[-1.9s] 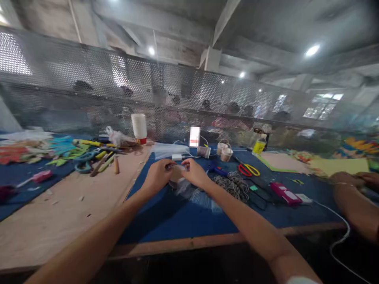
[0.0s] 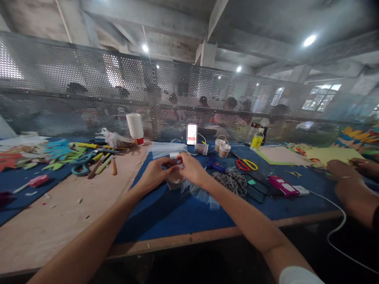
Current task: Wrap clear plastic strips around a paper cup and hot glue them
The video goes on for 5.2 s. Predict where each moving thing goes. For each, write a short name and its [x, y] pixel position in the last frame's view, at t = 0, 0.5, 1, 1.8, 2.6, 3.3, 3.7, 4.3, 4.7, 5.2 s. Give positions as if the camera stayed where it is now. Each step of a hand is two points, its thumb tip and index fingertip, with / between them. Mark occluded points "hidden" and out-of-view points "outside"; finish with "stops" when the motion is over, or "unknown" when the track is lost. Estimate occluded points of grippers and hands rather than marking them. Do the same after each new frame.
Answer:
clear pleated plastic strip: [196, 192] [197, 192] [205, 189] stops
light blue stick tool: hidden hidden hidden [198, 156] [180, 165] [176, 169] [179, 166] [179, 166] [186, 160] [192, 161]
left hand: [178, 166]/[177, 166] [176, 167]/[176, 167] [172, 164]/[170, 166] [170, 164]/[169, 167] [173, 165]/[171, 168] stops
right hand: [181, 169]/[176, 160] [180, 168]/[175, 161] [189, 158]/[188, 157] [197, 152]/[199, 150] [180, 166]/[181, 163] [176, 171]/[177, 169] [179, 165]/[181, 164] [180, 165]/[180, 163] [184, 162]/[186, 160] [192, 162]/[189, 158]

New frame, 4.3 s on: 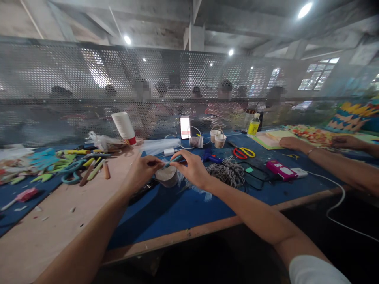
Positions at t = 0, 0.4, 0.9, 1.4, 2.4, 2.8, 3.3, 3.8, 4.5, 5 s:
brown paper cup: [167, 176] [167, 175] [167, 173] [168, 174] [170, 171] [171, 168] [170, 167] [171, 169] [173, 172] [174, 171]
light blue stick tool: [170, 163] [177, 157] [186, 156] hidden hidden hidden hidden hidden hidden hidden
left hand: [165, 163]/[164, 165] [164, 163]/[163, 164] [165, 163]/[163, 164] [166, 162]/[165, 163] [168, 179]/[168, 154] [168, 175]/[169, 161] [169, 173]/[168, 162] [168, 166]/[167, 164] [170, 164]/[168, 162] [168, 163]/[166, 160]
right hand: [171, 163]/[171, 160] [174, 158]/[176, 156] [186, 156]/[183, 153] [173, 168]/[170, 160] [177, 164]/[177, 160] [178, 162]/[176, 156] [171, 172]/[173, 168] [175, 166]/[176, 166] [177, 163]/[176, 160] [178, 162]/[176, 162]

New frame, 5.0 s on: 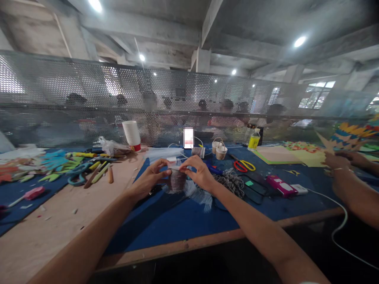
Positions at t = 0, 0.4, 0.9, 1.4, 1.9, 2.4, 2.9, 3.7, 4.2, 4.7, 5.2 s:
brown paper cup: [176, 178] [177, 178] [178, 180] [173, 174] [174, 172] [176, 169] [178, 166] [174, 173] [177, 178] [173, 175] [172, 175]
clear pleated plastic strip: [197, 193] [197, 193] [197, 194] [195, 192] [192, 191] [189, 190] [187, 189] [183, 190] [188, 186] [187, 182] [186, 183]
left hand: [172, 170]/[170, 168] [169, 169]/[169, 171] [174, 172]/[174, 169] [170, 168]/[172, 161] [172, 171]/[172, 161] [173, 171]/[178, 163] [174, 169]/[172, 165] [171, 172]/[166, 177] [170, 175]/[166, 178] [166, 172]/[163, 175] [165, 171]/[164, 171]
right hand: [181, 170]/[179, 170] [182, 169]/[180, 169] [180, 171]/[178, 171] [179, 171]/[178, 171] [179, 172]/[179, 170] [180, 172]/[178, 172] [180, 173]/[178, 171] [172, 182]/[171, 174] [182, 167]/[183, 167] [184, 164]/[187, 170] [184, 170]/[184, 165]

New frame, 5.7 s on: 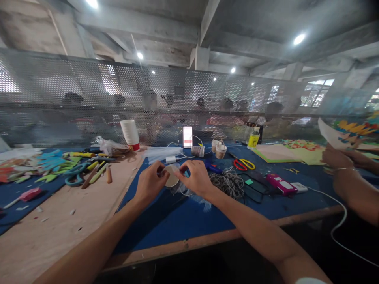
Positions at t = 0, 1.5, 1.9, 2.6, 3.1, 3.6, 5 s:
left hand: [166, 171]/[165, 171] [168, 170]/[169, 172] [170, 169]/[171, 171] [168, 170]/[170, 172] [166, 172]/[169, 166] [168, 172]/[174, 167] [167, 173]/[169, 171]

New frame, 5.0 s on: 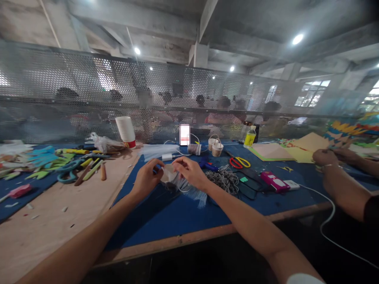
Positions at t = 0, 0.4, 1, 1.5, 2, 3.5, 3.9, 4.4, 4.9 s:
clear pleated plastic strip: [185, 184] [185, 183] [185, 183] [186, 183] [184, 184] [184, 192] [185, 192] [184, 192] [199, 201]
blue hot glue gun: [208, 166] [208, 166] [208, 166] [215, 159] [202, 142] [176, 178] stops
right hand: [174, 165]/[173, 166] [189, 162]/[187, 162] [209, 166]/[212, 166] [217, 164]/[218, 165] [203, 149]/[198, 149] [183, 183]/[183, 178] [183, 183]/[183, 178] [183, 183]/[185, 177] [186, 181]/[187, 178]

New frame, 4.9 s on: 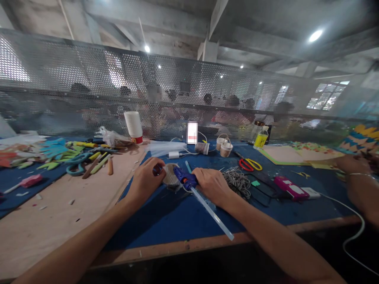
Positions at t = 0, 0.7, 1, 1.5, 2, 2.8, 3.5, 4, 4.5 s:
clear pleated plastic strip: [208, 204] [208, 204] [208, 204] [193, 186] [191, 186] [193, 185] [179, 186] [182, 181] [179, 174]
blue hot glue gun: [185, 179] [186, 179] [186, 179] [194, 168] [205, 159] [213, 163] [217, 167] stops
right hand: [194, 180]/[196, 178] [199, 177]/[197, 179] [196, 178]/[196, 178] [190, 174]/[195, 171] [203, 164]/[207, 158] [217, 166]/[219, 163] [163, 179]/[171, 174] [181, 167]/[183, 169] [181, 167]/[183, 169]

